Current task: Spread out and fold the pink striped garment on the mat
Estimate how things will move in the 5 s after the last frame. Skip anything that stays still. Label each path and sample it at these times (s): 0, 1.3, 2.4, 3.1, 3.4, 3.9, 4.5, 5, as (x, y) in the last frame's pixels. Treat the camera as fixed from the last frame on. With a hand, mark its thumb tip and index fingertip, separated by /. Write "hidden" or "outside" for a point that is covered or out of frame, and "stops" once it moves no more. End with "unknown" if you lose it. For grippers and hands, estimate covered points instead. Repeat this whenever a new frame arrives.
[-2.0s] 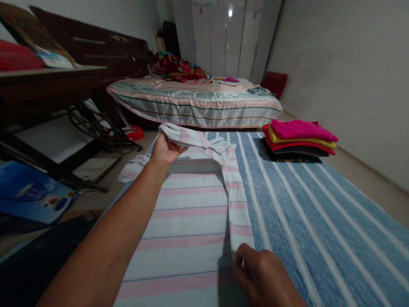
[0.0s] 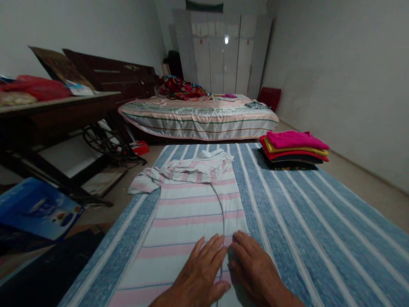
pink striped garment: (190, 220) (209, 186) (208, 189) (208, 190) (206, 190) (207, 192) stops
left hand: (223, 286)/(229, 250) (229, 155)/(227, 154) (224, 159)/(228, 159) (227, 156)/(229, 153) (224, 158)/(225, 158) (226, 160)/(227, 162) (228, 164)/(229, 164) (223, 168)/(224, 164)
right hand: (239, 258)/(230, 247) (213, 200)/(217, 189) (214, 198)/(217, 189) (213, 199)/(218, 187) (214, 199)/(221, 188) stops

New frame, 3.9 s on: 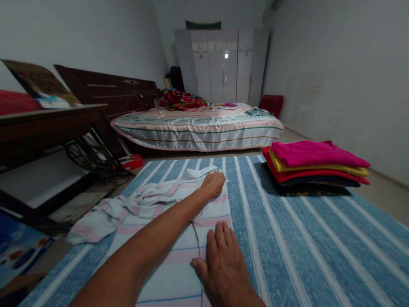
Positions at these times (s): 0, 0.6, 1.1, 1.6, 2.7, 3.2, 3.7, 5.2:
pink striped garment: (189, 237) (187, 239) (183, 241) (165, 243) (165, 240) (163, 237) (162, 237) (174, 247)
left hand: (221, 182)/(223, 183) (223, 188)/(226, 187) (216, 195)/(217, 189) (205, 229)/(211, 219) (199, 251)/(205, 234) (202, 251)/(205, 233) (201, 251)/(205, 234) (137, 186)/(139, 187)
right hand: (194, 261)/(209, 233) (195, 261)/(210, 233) (196, 261)/(210, 235) (199, 261)/(212, 235) (207, 209)/(220, 194) (207, 195)/(215, 185) stops

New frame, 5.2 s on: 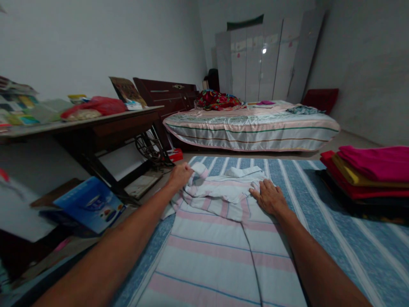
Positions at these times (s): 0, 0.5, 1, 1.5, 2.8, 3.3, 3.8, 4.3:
pink striped garment: (220, 235) (221, 236) (221, 236) (222, 234) (222, 239) (222, 240) stops
left hand: (191, 173)/(192, 174) (161, 179)/(158, 181) (211, 207)/(211, 207) (202, 193)/(204, 198) (201, 215)/(204, 220) (195, 233)/(197, 237) (225, 230)/(228, 229) (245, 227)/(243, 230)

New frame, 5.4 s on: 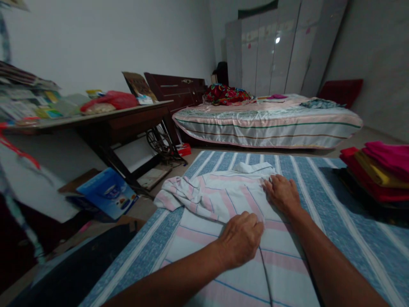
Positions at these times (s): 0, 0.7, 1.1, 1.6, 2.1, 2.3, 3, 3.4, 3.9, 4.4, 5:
pink striped garment: (231, 232) (233, 232) (233, 233) (232, 230) (231, 230) (232, 229) (231, 228) (232, 229) (232, 228) (231, 233) (233, 244)
left hand: (260, 233)/(258, 236) (249, 197)/(250, 196) (251, 205)/(250, 193) (253, 193)/(259, 193) (250, 190)/(253, 188) (251, 184)/(249, 183) (251, 182)/(253, 177) (256, 185)/(253, 182) (251, 181)/(252, 176) (249, 198)/(251, 195) (254, 214)/(248, 199)
right hand: (265, 182)/(268, 183) (252, 191)/(258, 190) (251, 194)/(258, 182) (255, 193)/(261, 189) (254, 193)/(260, 187) (254, 193)/(260, 186) (254, 193)/(261, 185) (253, 192)/(261, 186) (253, 192)/(260, 185) (254, 193)/(260, 183) (257, 196)/(261, 185)

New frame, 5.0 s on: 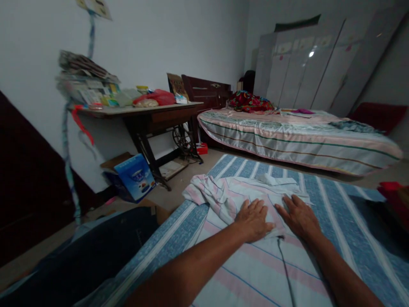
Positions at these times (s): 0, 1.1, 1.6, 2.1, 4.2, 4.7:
pink striped garment: (251, 247) (244, 238) (243, 239) (240, 242) (236, 257) (237, 269)
left hand: (277, 223)/(270, 208) (200, 177)/(196, 183) (192, 189)/(199, 188) (191, 170)/(193, 171) outside unknown
right hand: (278, 207)/(283, 197) (254, 215)/(265, 203) (254, 214)/(266, 202) (254, 213)/(266, 202) (267, 198)/(268, 206) (276, 207)/(271, 202)

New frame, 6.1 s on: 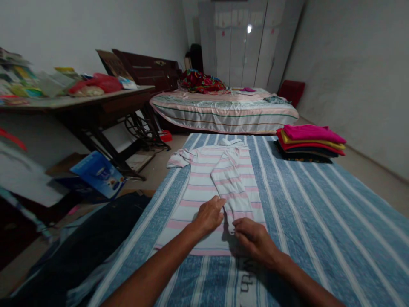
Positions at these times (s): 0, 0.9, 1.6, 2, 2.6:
left hand: (219, 214)/(225, 207) (216, 195)/(218, 196) (215, 183)/(216, 179) (218, 184)/(220, 179) (221, 190)/(222, 188)
right hand: (238, 232)/(234, 236) (236, 237)/(235, 245) (227, 229)/(231, 204) unknown

